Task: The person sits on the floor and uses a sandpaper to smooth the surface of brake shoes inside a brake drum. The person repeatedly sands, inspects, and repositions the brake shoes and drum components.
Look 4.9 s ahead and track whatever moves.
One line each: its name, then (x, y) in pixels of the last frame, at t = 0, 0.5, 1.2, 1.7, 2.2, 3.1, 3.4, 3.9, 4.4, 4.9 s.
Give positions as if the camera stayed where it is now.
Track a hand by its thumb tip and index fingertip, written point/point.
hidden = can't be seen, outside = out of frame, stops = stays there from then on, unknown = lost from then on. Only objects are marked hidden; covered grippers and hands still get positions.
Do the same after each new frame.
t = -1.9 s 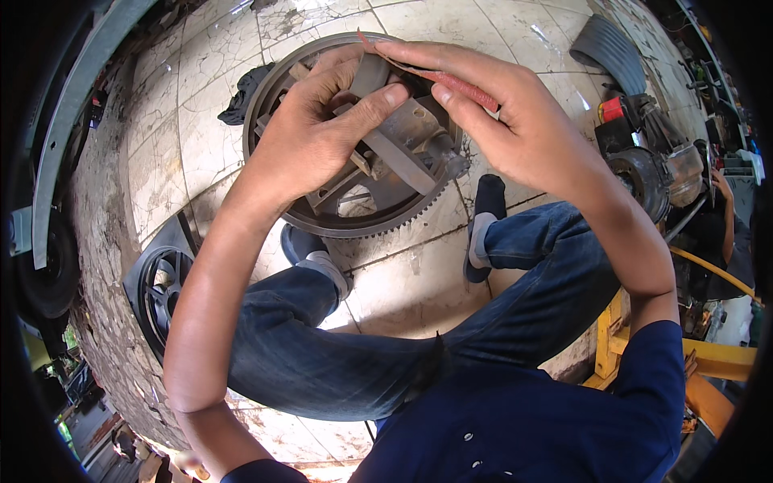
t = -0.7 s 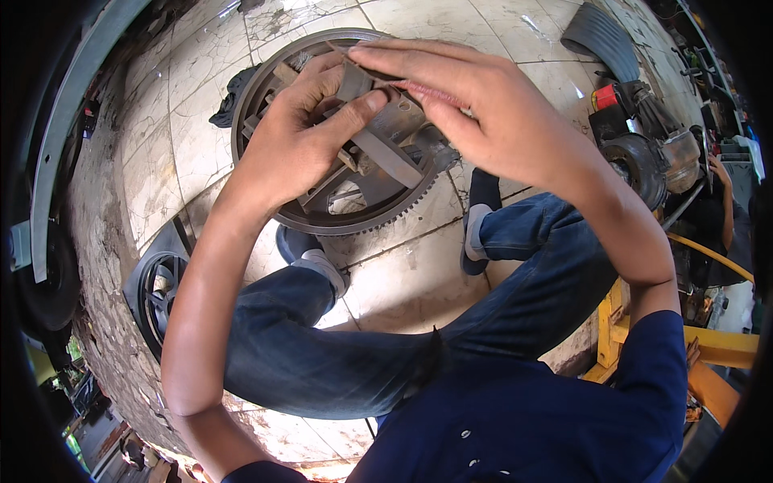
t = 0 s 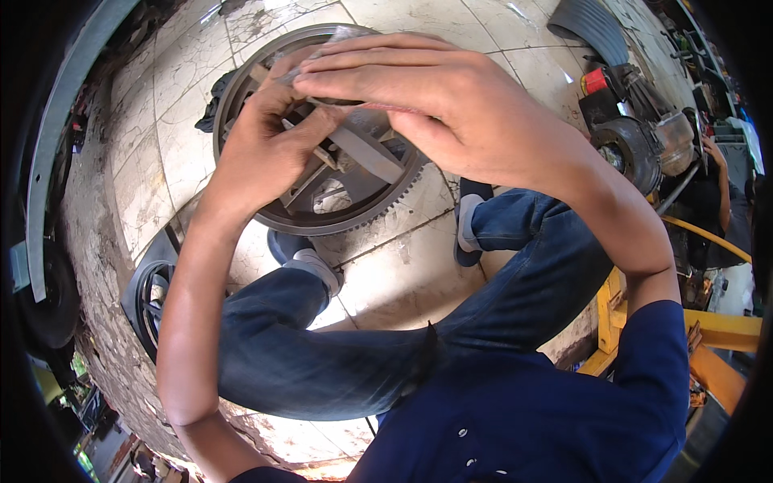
red sandpaper with grey back: (368, 106) (376, 83) (364, 113) (372, 66) (360, 99) (360, 100) (360, 80) (364, 65) (378, 74) (379, 78)
grey-brown rubber bushing: (324, 88) (327, 93) (324, 85) (322, 79) hidden hidden (302, 87) (308, 77) (315, 82) (325, 85)
left hand: (347, 107)/(349, 95) (350, 112)/(353, 102) (346, 108)/(342, 92) (342, 95)/(343, 80) (342, 99)/(342, 83) (329, 91)/(336, 87) (328, 86)/(332, 88) (341, 93)/(348, 92) (356, 105)/(358, 94) (364, 114)/(362, 99)
right hand: (381, 96)/(312, 80) (383, 91)/(325, 71) (376, 102)/(319, 83) (377, 90)/(330, 60) (376, 95)/(317, 72) (366, 96)/(309, 76) (371, 81)/(317, 61) (376, 79)/(328, 55) (378, 85)/(321, 62) (378, 85)/(322, 56)

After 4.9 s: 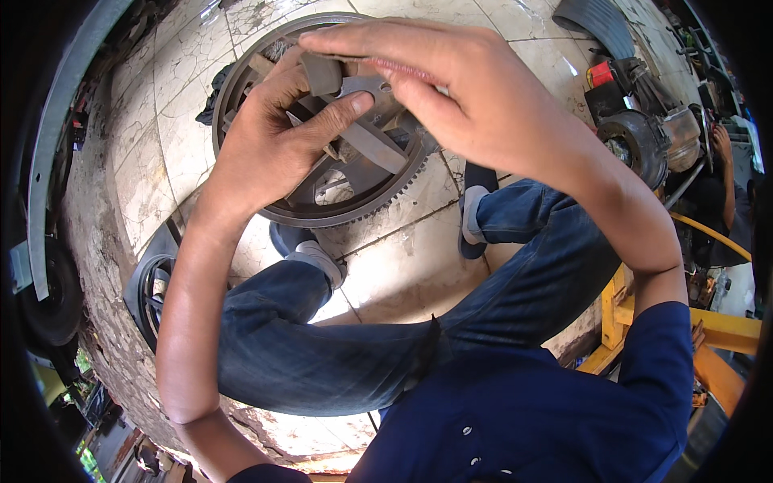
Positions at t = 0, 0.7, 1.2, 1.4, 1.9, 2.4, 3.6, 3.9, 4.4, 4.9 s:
red sandpaper with grey back: (377, 63) (362, 57) (397, 6) (381, 28) hidden hidden (365, 62) (368, 63) (373, 64) (378, 64)
grey-brown rubber bushing: (321, 72) (330, 84) (284, 51) (191, 57) (217, 107) (230, 107) (125, 160) (227, 105) (248, 75) (253, 98)
dark grey rubber bushing: hidden hidden hidden hidden hidden hidden (155, 149) (197, 120) (330, 64) (329, 79)
left hand: (362, 102)/(360, 87) (389, 136)/(383, 140) (332, 70)/(351, 52) (216, 46)/(257, 41) (248, 141)/(225, 115) (243, 135)/(230, 116) (157, 152)/(150, 131) (299, 138)/(267, 71) (311, 90)/(287, 38) (315, 137)/(303, 45)
right hand: (377, 71)/(317, 42) (355, 109)/(314, 48) (387, 18)/outside (392, 36)/(353, 11) (335, 126)/(287, 106) (360, 89)/(325, 70) (367, 71)/(319, 51) (337, 115)/(249, 108) (347, 85)/(315, 39) (350, 100)/(315, 54)

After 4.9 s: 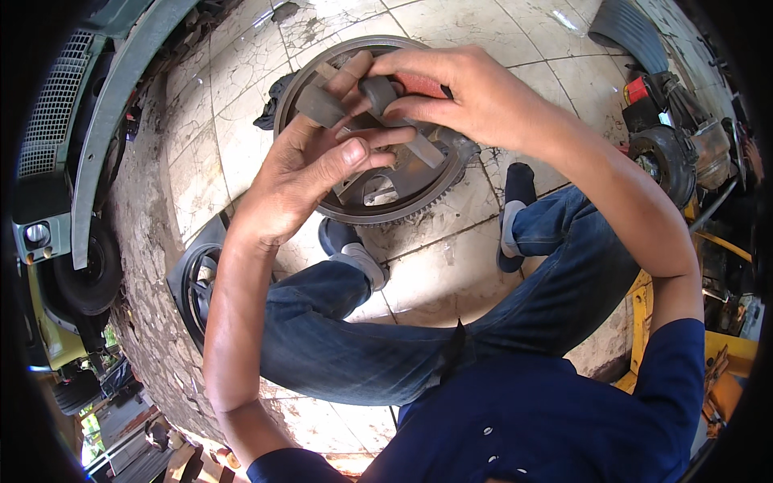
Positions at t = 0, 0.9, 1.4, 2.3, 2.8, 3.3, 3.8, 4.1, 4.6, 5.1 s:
red sandpaper with grey back: (419, 85) (426, 103) (441, 158) (450, 166) (437, 183) (438, 183) (399, 72) (386, 79) (386, 71) (384, 39)
grey-brown rubber bushing: (320, 106) (312, 99) (295, 98) (302, 88) (311, 102) (313, 99) (365, 119) (346, 111) (311, 98) (276, 87)
dark grey rubber bushing: (379, 95) (363, 106) (371, 105) (369, 72) (359, 112) (380, 129) (395, 141) hidden hidden hidden
left hand: (367, 138)/(358, 66) (359, 110)/(367, 66) (354, 121)/(347, 79) (322, 90)/(339, 41) (353, 135)/(357, 44) (351, 112)/(381, 70) (409, 170)/(378, 160) (406, 155)/(391, 135) (395, 150)/(392, 112) (314, 89)/(314, 74)
right hand: (397, 113)/(368, 74) (385, 129)/(365, 94) (386, 130)/(380, 88) (385, 90)/(371, 56) (388, 135)/(356, 89) (393, 134)/(368, 99) (410, 57)/outside (394, 182)/(341, 128) (377, 165)/(338, 110) (401, 68)/(385, 34)

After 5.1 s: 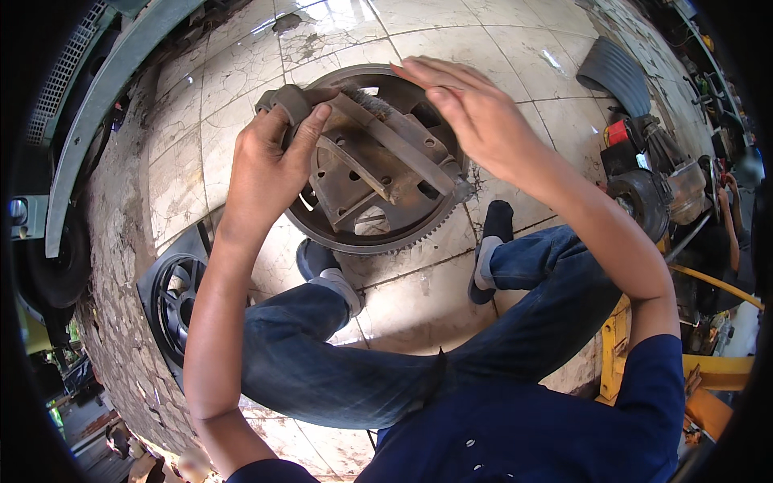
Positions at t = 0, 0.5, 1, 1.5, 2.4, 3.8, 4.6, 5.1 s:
red sandpaper with grey back: (401, 71) (354, 132) (320, 182) stops
grey-brown rubber bushing: (290, 104) (349, 101) (463, 139) (455, 135) (469, 145) hidden (355, 162) (398, 179)
dark grey rubber bushing: hidden hidden hidden hidden (453, 123) hidden (380, 183) (397, 194)
blue-grey rubber bushing: hidden hidden (459, 183) (460, 184) (458, 175) (571, 234) (439, 187) (423, 205)
left hand: (329, 113)/(329, 97) (386, 119)/(381, 111) (467, 162)/(449, 144) (458, 154)/(444, 133) (433, 186)/(455, 145) (434, 160)/(448, 123) (372, 157)/(416, 140) (432, 222)/(447, 162)
right hand: (420, 106)/(406, 68) (421, 126)/(412, 102) (447, 197)/(470, 178) (449, 196)/(470, 182) (454, 189)/(470, 187) (551, 235)/(562, 218) (428, 210)/(433, 170) (414, 224)/(421, 186)

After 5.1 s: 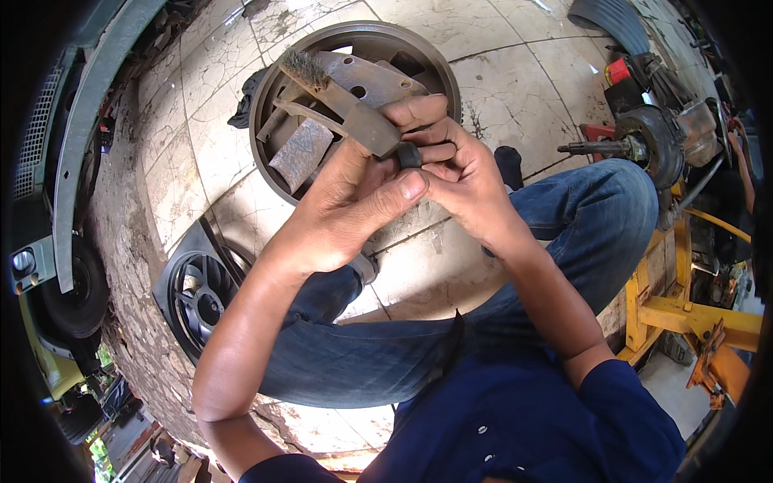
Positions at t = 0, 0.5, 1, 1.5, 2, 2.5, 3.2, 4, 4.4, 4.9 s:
grey-brown rubber bushing: (371, 130) (362, 135) (337, 132) (336, 127) (324, 139) (376, 164) (378, 159) (397, 138) (406, 141) (418, 144)
dark grey rubber bushing: (371, 147) (391, 156) (493, 105) (449, 178) (505, 142) (477, 155) (463, 146) (486, 155) (460, 167) (478, 165)
blue-grey rubber bushing: (408, 156) (411, 180) (390, 191) (403, 163) (477, 125) (428, 182) (434, 167) (441, 149) (421, 154) (444, 140)
left hand: (416, 172)/(425, 104) (423, 195)/(430, 94) (350, 131)/(401, 88) (325, 131)/(404, 69) (320, 148)/(405, 109) (387, 184)/(449, 162) (380, 164)/(448, 149) (403, 162)/(414, 153) (389, 133)/(421, 145) (422, 163)/(419, 155)
right hand: (402, 179)/(405, 137) (451, 190)/(410, 118) (489, 123)/(467, 83) (450, 159)/(417, 147) (449, 158)/(437, 117) (424, 193)/(411, 142) (417, 180)/(406, 134) (436, 177)/(427, 120) (410, 180)/(406, 127) (422, 171)/(429, 105)

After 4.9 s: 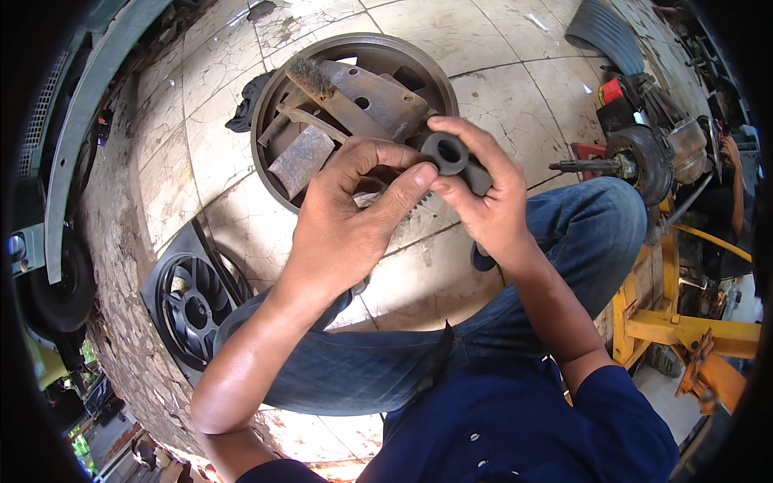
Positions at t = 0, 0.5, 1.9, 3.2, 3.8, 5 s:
grey-brown rubber bushing: (419, 157) (430, 160) hidden (455, 136) (412, 162) (403, 225)
dark grey rubber bushing: (476, 179) (462, 177) (476, 190) (504, 153) (473, 168) (474, 186)
blue-grey rubber bushing: (444, 153) (395, 139) (420, 180) (348, 147) (372, 158) (399, 192)
left hand: (424, 175)/(420, 167) (412, 159)/(396, 153) (459, 232)/(447, 195) (414, 194)/(386, 101) (426, 223)/(387, 107) (435, 250)/(428, 174)
right hand: (421, 183)/(433, 119) (416, 184)/(419, 113) (429, 214)/(419, 151) (450, 168)/(453, 116) (426, 183)/(420, 128) (437, 202)/(408, 162)

